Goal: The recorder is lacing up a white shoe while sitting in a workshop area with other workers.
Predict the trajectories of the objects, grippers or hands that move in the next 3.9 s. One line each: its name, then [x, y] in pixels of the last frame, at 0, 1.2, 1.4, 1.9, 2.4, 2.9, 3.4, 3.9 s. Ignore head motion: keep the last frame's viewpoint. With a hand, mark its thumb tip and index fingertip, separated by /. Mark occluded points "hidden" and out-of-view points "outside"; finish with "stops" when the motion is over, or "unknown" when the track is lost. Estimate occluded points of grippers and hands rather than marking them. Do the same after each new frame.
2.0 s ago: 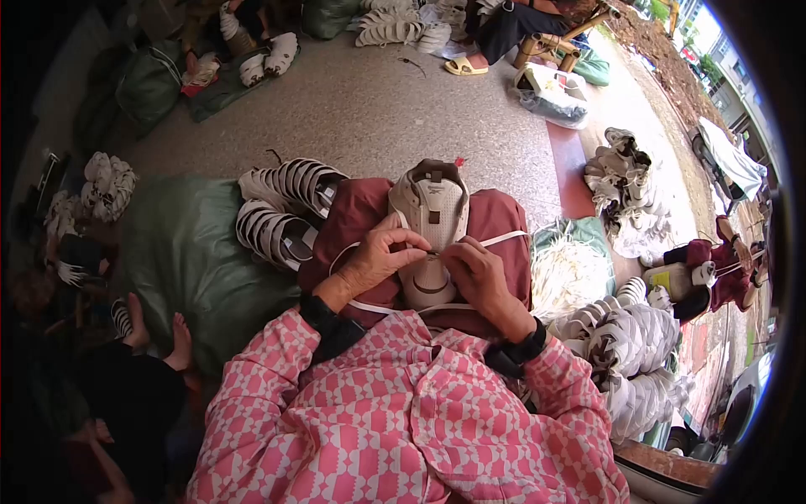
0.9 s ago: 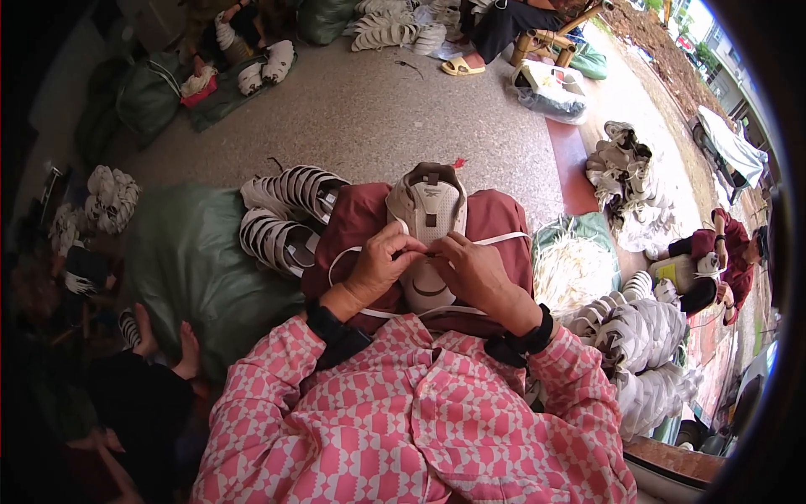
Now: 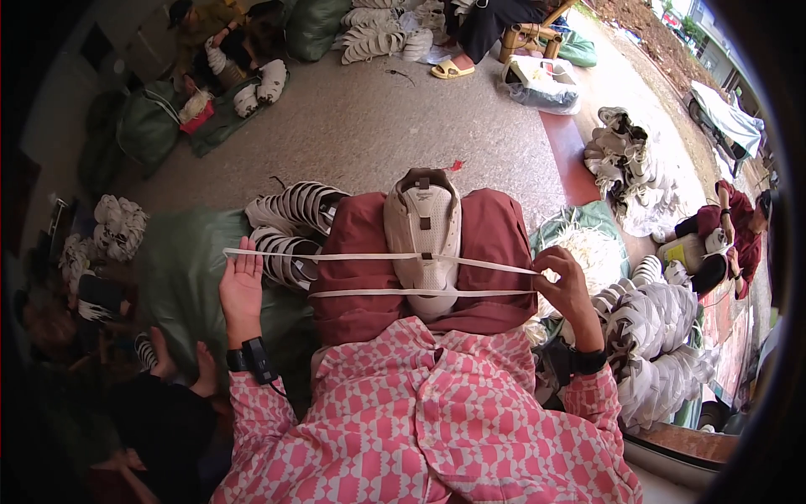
left hand: [228, 255]/[239, 246] [172, 319]/[174, 314] [192, 286]/[192, 277] [430, 248]/[437, 243] [435, 253]/[438, 249] [433, 245]/[438, 242] [435, 241]/[435, 236] [365, 226]/[368, 209]
right hand: [540, 276]/[538, 272] [679, 300]/[678, 292] [633, 252]/[634, 240] [457, 260]/[458, 259] [450, 261]/[453, 256] [452, 255]/[450, 236] [450, 257]/[454, 239] [444, 256]/[442, 242]

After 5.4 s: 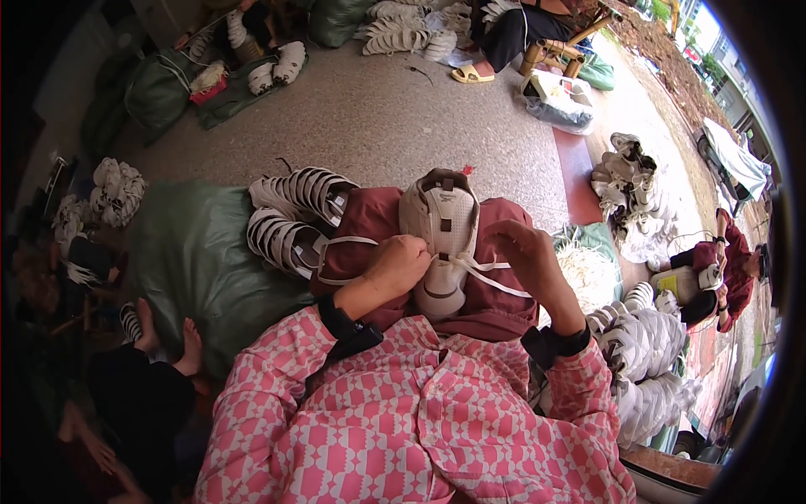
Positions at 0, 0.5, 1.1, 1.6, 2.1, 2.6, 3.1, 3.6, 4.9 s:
white shoelace: [453, 260] [433, 260] [434, 262] [432, 264] [469, 233] [480, 214] [440, 236] [446, 250] [491, 217]
left hand: [425, 252]/[418, 257] [422, 260]/[427, 238] [418, 264]/[425, 245] [423, 261]/[423, 244] [447, 267]/[434, 251] [448, 254]/[448, 225] [420, 172]/[452, 182] [441, 202]/[451, 216] [454, 327]/[465, 300]
right hand: [497, 237]/[490, 230] [442, 251]/[437, 249] [437, 252]/[435, 248] [437, 258]/[437, 251] [604, 99]/[600, 91] [661, 44]/[637, 33] [460, 184]/[453, 178] [450, 200]/[446, 189] [628, 3]/[615, 2]

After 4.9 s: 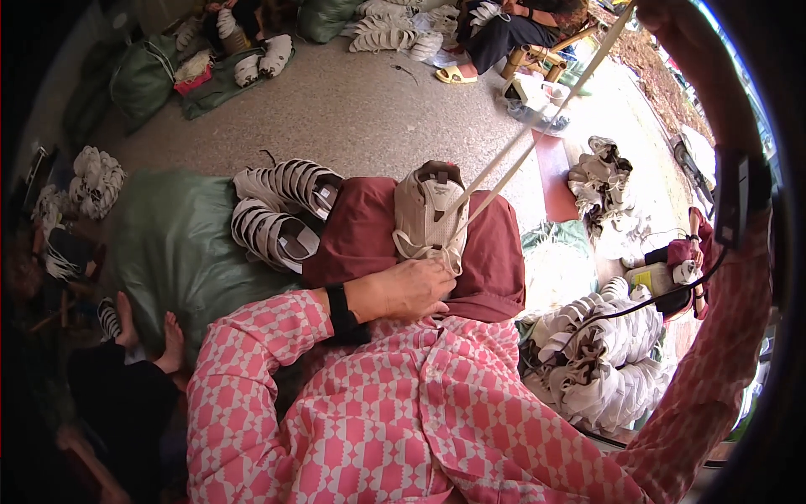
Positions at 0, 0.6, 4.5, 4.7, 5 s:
white shoelace: [479, 202] [517, 175] [510, 182] [484, 234] [437, 237]
left hand: [441, 312]/[450, 285] [426, 279]/[433, 263] [449, 210]/[444, 216] [379, 167]/[387, 183] [241, 192]/[254, 198]
right hand: [612, 14]/[600, 12] [652, 21]/[637, 10] unknown

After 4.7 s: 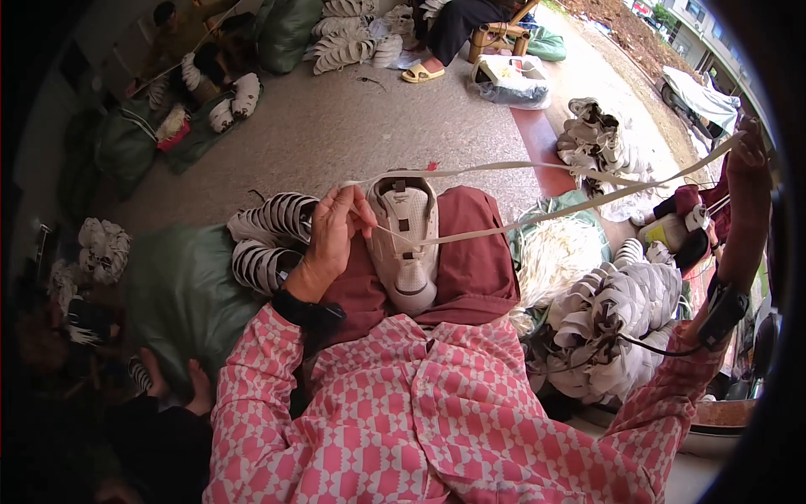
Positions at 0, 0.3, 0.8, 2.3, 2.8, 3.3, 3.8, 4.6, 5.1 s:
white shoelace: [460, 236] [420, 246] [418, 249] [426, 254] [429, 255] [424, 256] [387, 248] [410, 249] [401, 247]
left hand: [346, 189]/[358, 203] [233, 236]/[246, 239] [399, 238]/[399, 230] [418, 248]/[420, 244] [419, 248]/[423, 240] [419, 243]/[417, 236] [230, 193]/[227, 191] [384, 233]/[366, 233] [371, 216]/[357, 231]
right hand: [747, 139]/[745, 140] [678, 182]/[674, 173] [447, 239]/[445, 236] [437, 252]/[436, 249] [442, 254]/[435, 227] [436, 251]/[436, 232] [431, 241]/[429, 221] [455, 253]/[454, 246] [448, 248]/[440, 254]

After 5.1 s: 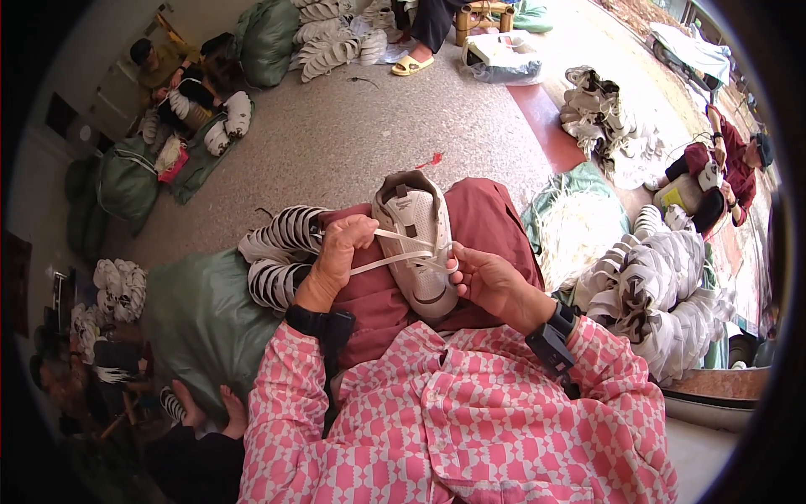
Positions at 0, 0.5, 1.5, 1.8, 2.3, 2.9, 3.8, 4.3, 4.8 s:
white shoelace: [409, 251] [400, 251] [421, 251] [418, 251] [412, 261] [413, 263] [412, 266] [442, 246] [439, 235]
left hand: [373, 223]/[361, 241] [277, 185]/[285, 197] [190, 310]/[194, 301] [174, 306]/[181, 298] [381, 246]/[383, 247] [394, 260]/[392, 258] [398, 255]/[402, 229] [417, 265]/[410, 249] [402, 270]/[402, 263]
right hand: [459, 245]/[451, 253] [448, 242]/[445, 263] [623, 176]/[619, 172] [559, 219]/[557, 216] [417, 273]/[418, 261] [421, 274]/[417, 263] [417, 247]/[414, 242] [472, 170]/[474, 167] [592, 105]/[584, 99]

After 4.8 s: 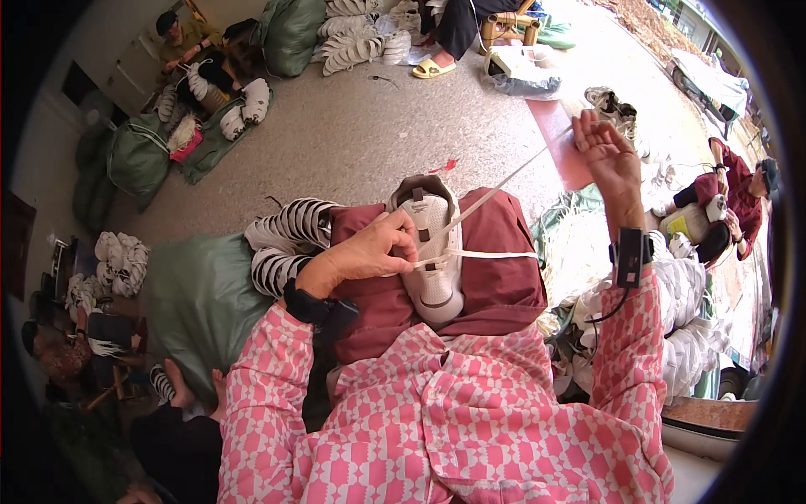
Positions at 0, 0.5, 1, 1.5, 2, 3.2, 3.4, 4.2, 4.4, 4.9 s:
white shoelace: [451, 239] [465, 240] [467, 264] [439, 245] [445, 249] [452, 249] [451, 252] [411, 239] [414, 240] [437, 243]
left hand: [411, 270]/[412, 263] [443, 255]/[449, 245] [461, 264]/[455, 250] [270, 232]/[279, 236] [433, 239]/[434, 228] [448, 244]/[449, 239] [447, 243]/[448, 238] [282, 229]/[275, 218] [362, 252]/[359, 240] [426, 239]/[415, 229]
right hand: [612, 128]/[605, 121] [695, 150]/[689, 137] unknown

